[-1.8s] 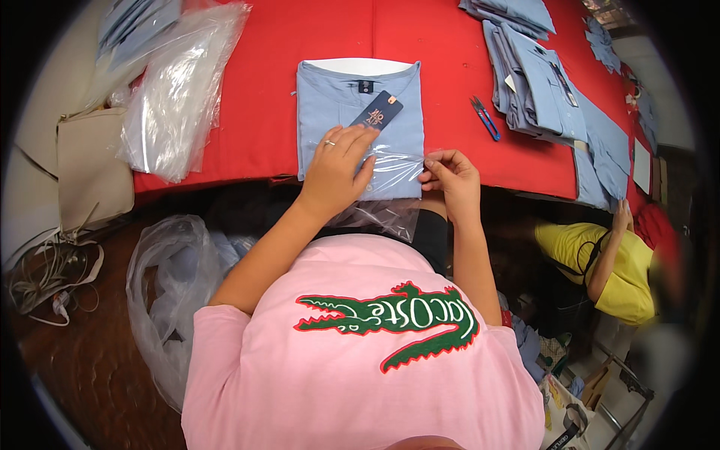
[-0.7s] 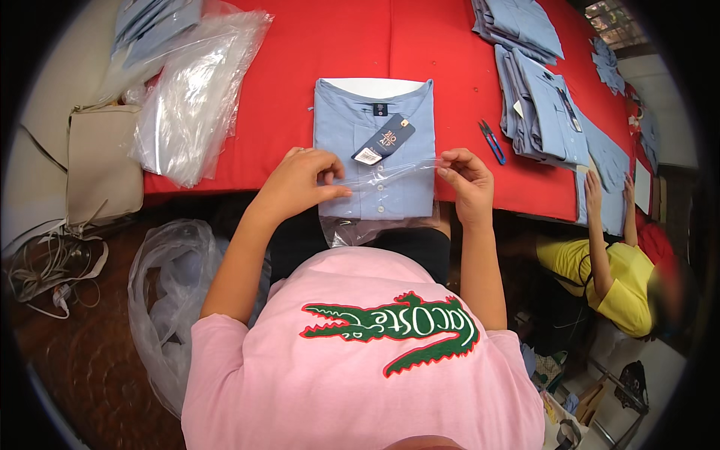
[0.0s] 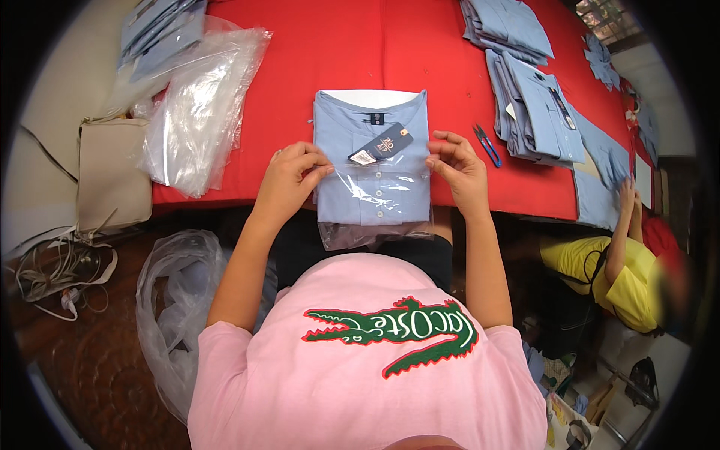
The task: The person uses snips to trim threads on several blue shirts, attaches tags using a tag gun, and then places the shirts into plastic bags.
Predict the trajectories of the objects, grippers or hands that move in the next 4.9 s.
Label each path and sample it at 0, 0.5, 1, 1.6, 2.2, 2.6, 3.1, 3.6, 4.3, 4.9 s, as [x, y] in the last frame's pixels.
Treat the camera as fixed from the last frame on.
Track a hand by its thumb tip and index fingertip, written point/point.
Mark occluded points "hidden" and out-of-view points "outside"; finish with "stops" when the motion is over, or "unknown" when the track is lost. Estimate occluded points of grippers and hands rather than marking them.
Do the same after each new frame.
folded light blue shirt with hang tag: [372, 157] [374, 157] [373, 156] [373, 156] [372, 157] [373, 157] [373, 156] [372, 158] [373, 159] outside
clear plastic bag: [375, 205] [376, 198] [376, 197] [377, 199] [375, 202] [375, 199] [374, 170] [373, 183] [374, 175] outside
left hand: [329, 172]/[326, 164] [336, 164]/[327, 161] [352, 175]/[343, 168] [358, 187]/[351, 182] [366, 175]/[361, 172] [344, 165]/[342, 162] [331, 128]/[327, 126] [334, 130]/[334, 130] [335, 109]/[329, 111] outside
right hand: [432, 159]/[432, 146] [427, 145]/[425, 140] [417, 148]/[415, 142] [418, 144]/[419, 138] [417, 144]/[417, 143] [425, 137]/[422, 132] [419, 114]/[423, 115] [377, 130]/[383, 138] [417, 111]/[422, 108] outside

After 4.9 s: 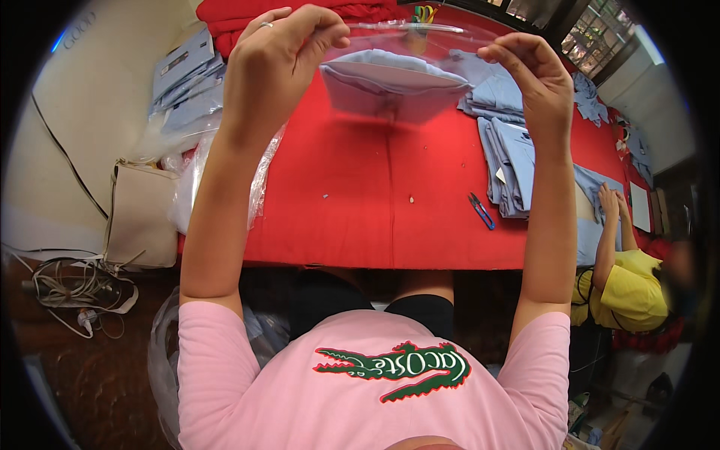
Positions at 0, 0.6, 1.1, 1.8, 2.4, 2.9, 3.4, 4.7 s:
folded light blue shirt with hang tag: [394, 88] [371, 138] [371, 135] [370, 139] [370, 140] [368, 139] hidden [368, 137]
clear plastic bag: [396, 77] [371, 156] stops
left hand: [341, 37]/[337, 32] [327, 213]/[330, 206] [378, 178]/[382, 147] stops
right hand: [499, 58]/[495, 51] [411, 228]/[412, 223] [351, 230]/[355, 226] [347, 242]/[345, 234] [340, 234]/[343, 229] [357, 240]/[356, 233] [371, 238]/[368, 231] [339, 227]/[343, 222]

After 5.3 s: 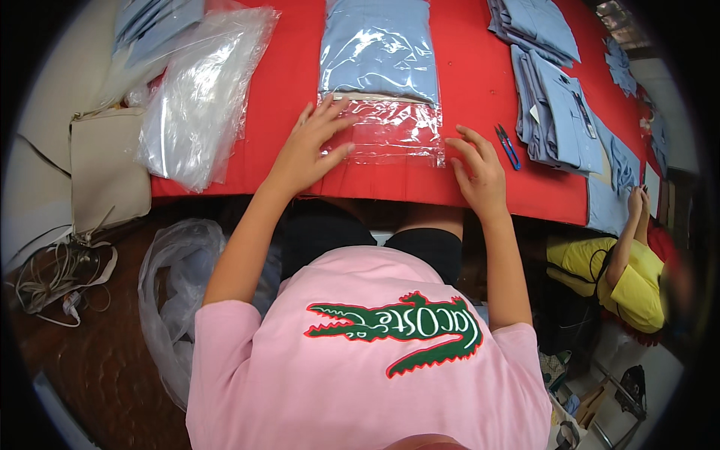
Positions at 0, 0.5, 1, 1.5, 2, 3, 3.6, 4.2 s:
folded light blue shirt with hang tag: [378, 47] [386, 52] [385, 66] [385, 80] [383, 81] [382, 72] [384, 66] [397, 86]
clear plastic bag: [379, 72] [386, 77] [393, 96] [388, 101] [383, 81] [381, 72] [383, 66] [395, 88]
left hand: [351, 148]/[357, 119] [387, 99]/[392, 68] unknown
right hand: [454, 157]/[452, 143] [433, 158]/[430, 149] [435, 185]/[437, 179] [442, 170]/[446, 168] [455, 97]/[446, 103] [397, 79]/[403, 49] [395, 86]/[401, 51] [434, 132]/[417, 113]

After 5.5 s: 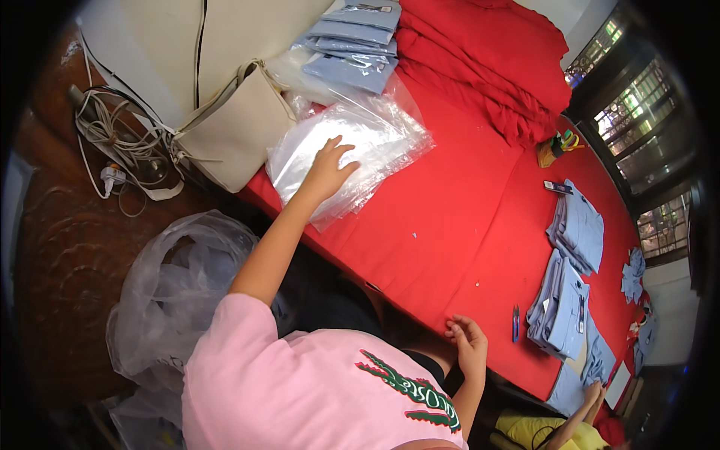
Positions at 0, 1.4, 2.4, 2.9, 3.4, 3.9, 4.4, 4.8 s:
clear plastic bag: hidden [451, 144] [588, 235] [453, 314] [502, 323] [495, 413] [505, 408] [485, 399]
folded light blue shirt with hang tag: [569, 309] [569, 309] [569, 309] [569, 309] [569, 309] [569, 309] [572, 306] [467, 281]
left hand: [358, 157]/[352, 140] [402, 149]/[398, 121] [366, 107]/[368, 97] [437, 294]/[435, 293] [479, 338]/[506, 318] [544, 329]/[538, 336] [561, 301]/[558, 281] [443, 278]/[445, 249]
right hand: [454, 325]/[452, 317] [498, 155]/[497, 169] [576, 311]/[584, 293] [390, 340]/[385, 327] [497, 334]/[513, 318] [530, 433]/[531, 431] [527, 426]/[530, 421] [496, 418]/[495, 409]

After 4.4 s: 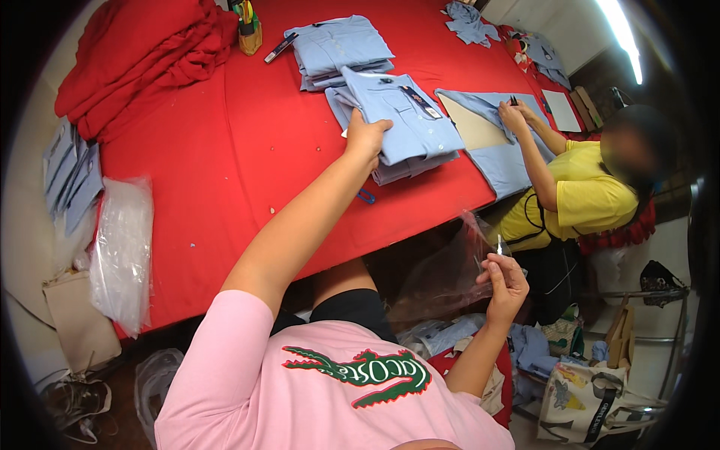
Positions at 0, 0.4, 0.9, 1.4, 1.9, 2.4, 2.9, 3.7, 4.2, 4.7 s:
clear plastic bag: [450, 270] [408, 294] [317, 328] [395, 239] [370, 268] [352, 256] [311, 265] [222, 149] [190, 155] [190, 155]
folded light blue shirt with hang tag: [403, 115] [259, 228] [225, 269] [242, 260] stops
blue thread snips: [366, 196] [366, 196] [366, 196] [366, 196] [365, 178] [325, 176] [276, 188] [333, 178] [296, 171] [302, 168]
left hand: [392, 122]/[373, 109] [245, 246]/[232, 219] [249, 303]/[249, 282] [253, 235]/[250, 227] [223, 236]/[224, 231] [190, 361]/[182, 359] [301, 296]/[280, 235] [167, 107]/[169, 105] [180, 159]/[152, 154] [261, 193]/[258, 184]
right hand: [494, 263]/[492, 255] [436, 301]/[424, 295] [333, 347]/[318, 354] [447, 173]/[418, 171] [366, 182]/[376, 177] [338, 170]/[340, 162] [315, 258]/[298, 234] [339, 177]/[340, 170] [276, 181]/[283, 171] [290, 182]/[296, 175]

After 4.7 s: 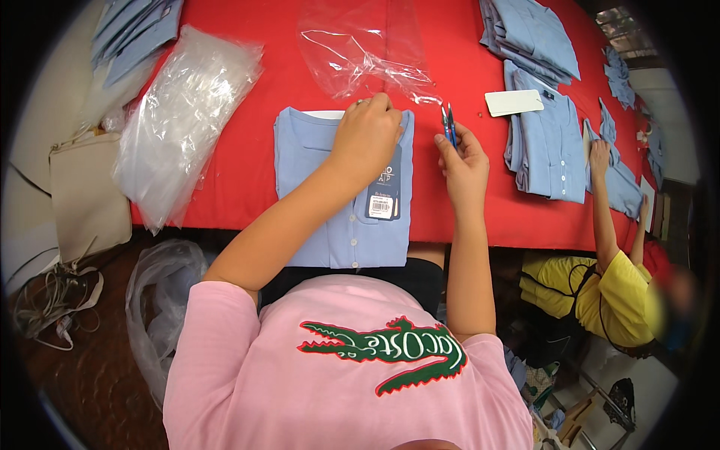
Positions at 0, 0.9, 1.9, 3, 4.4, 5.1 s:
blue thread snips: [450, 127] [437, 138] [420, 136] [391, 156] [351, 179] [350, 177]
left hand: [398, 128]/[399, 117] [396, 119]/[392, 116] [402, 113]/[398, 112] [355, 177]/[342, 159] [329, 173]/[335, 168] [329, 174]/[335, 167]
right hand: [436, 136]/[441, 130] [425, 138]/[430, 143] [413, 140]/[422, 141] [380, 170]/[383, 155] [337, 184]/[346, 177] [336, 184]/[344, 175]

